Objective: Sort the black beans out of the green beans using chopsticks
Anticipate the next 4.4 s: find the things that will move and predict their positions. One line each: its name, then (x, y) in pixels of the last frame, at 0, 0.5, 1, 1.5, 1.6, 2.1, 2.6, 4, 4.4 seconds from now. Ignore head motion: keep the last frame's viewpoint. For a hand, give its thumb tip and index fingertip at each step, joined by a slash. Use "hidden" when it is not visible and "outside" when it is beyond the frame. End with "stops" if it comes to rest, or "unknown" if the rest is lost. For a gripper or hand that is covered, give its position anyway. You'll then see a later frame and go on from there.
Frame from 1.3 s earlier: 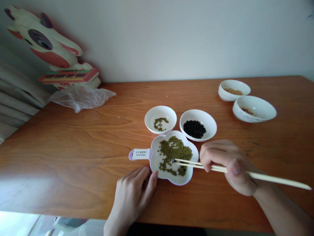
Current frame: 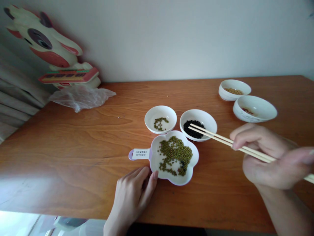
pair of wooden chopsticks: (248, 150) (243, 166) (242, 164) (243, 160) (243, 159) (235, 165) (233, 166) (236, 159) (235, 160)
right hand: outside/(237, 153) (234, 153)/(219, 173) (236, 148)/(217, 171) (243, 144)/(221, 169) (248, 142)/(221, 167) (231, 153)/(211, 170) (227, 154)/(211, 172) (246, 150)/(214, 162) (242, 146)/(217, 166)

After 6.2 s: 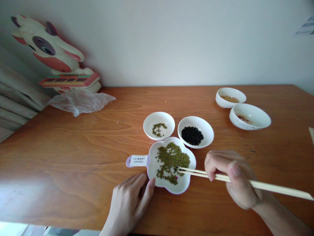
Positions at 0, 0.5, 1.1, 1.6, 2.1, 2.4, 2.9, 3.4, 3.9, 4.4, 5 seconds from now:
pair of wooden chopsticks: (240, 182) (238, 178) (219, 178) (228, 177) (206, 114) (225, 142) (212, 171) (206, 148) (186, 114) (187, 132) (174, 141)
left hand: (151, 182)/(144, 194) (152, 182)/(145, 194) (152, 182)/(145, 194) (152, 182)/(145, 194) (154, 181)/(149, 192) stops
right hand: (234, 169)/(217, 184) (245, 167)/(218, 178) (209, 164)/(201, 177) (233, 161)/(208, 177) (194, 93)/(186, 123) (196, 137)/(202, 152) (181, 174)/(197, 182) (184, 142)/(188, 157) (160, 117)/(175, 135) (159, 136)/(178, 149) (147, 143)/(168, 153)

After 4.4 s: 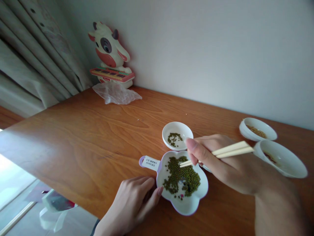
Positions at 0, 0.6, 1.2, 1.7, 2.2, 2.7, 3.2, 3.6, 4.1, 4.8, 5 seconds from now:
pair of wooden chopsticks: (216, 155) (197, 158) (201, 151) (204, 150) (204, 149) (205, 148) (205, 148) (204, 148) stops
right hand: (188, 149)/(199, 168) (173, 151)/(185, 166) (181, 142)/(194, 161) (184, 140)/(195, 159) (185, 138)/(193, 159) (188, 139)/(195, 158) (187, 137)/(195, 159) (185, 137)/(192, 158) stops

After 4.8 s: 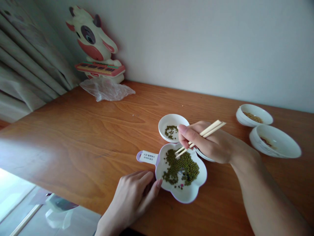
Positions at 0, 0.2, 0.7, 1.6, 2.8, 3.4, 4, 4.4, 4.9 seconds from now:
pair of wooden chopsticks: (200, 138) (199, 138) (200, 138) (200, 138) (233, 127) (199, 140) stops
right hand: (180, 128)/(190, 149) (179, 129)/(189, 151) (180, 128)/(192, 149) (179, 130)/(190, 151) (206, 114)/(209, 145) (178, 132)/(189, 152) (177, 132)/(189, 151) (177, 130)/(187, 151) (179, 128)/(188, 150)

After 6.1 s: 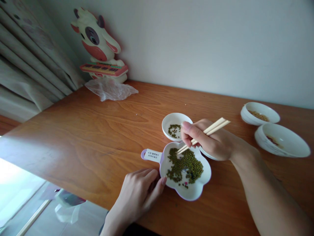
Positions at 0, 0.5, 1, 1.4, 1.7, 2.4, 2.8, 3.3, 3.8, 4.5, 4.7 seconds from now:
pair of wooden chopsticks: (203, 136) (202, 137) (202, 136) (202, 137) (202, 136) (201, 136) (202, 137) (202, 137) (202, 137) (207, 133) (228, 125)
right hand: (184, 128)/(193, 149) (182, 130)/(192, 150) (182, 127)/(191, 149) (182, 126)/(191, 148) (182, 127)/(192, 149) (182, 126)/(190, 148) (182, 127)/(192, 149) (182, 127)/(192, 149) (182, 128)/(192, 148) (188, 122)/(196, 146) (204, 111)/(210, 140)

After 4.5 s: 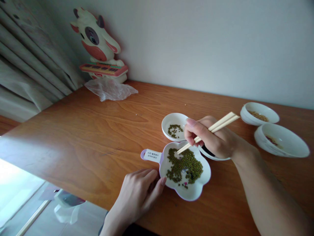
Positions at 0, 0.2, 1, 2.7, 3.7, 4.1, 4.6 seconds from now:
pair of wooden chopsticks: (207, 134) (228, 126) (229, 140) hidden (238, 196) (247, 202) (244, 193)
left hand: (163, 180)/(155, 190) (163, 179)/(155, 190) (163, 180)/(156, 190) (162, 180)/(154, 190) (163, 181)/(155, 190) (150, 176)/(155, 169) (151, 171)/(162, 160)
right hand: (188, 123)/(195, 147) (204, 111)/(209, 141) (194, 139)/(206, 149) unknown

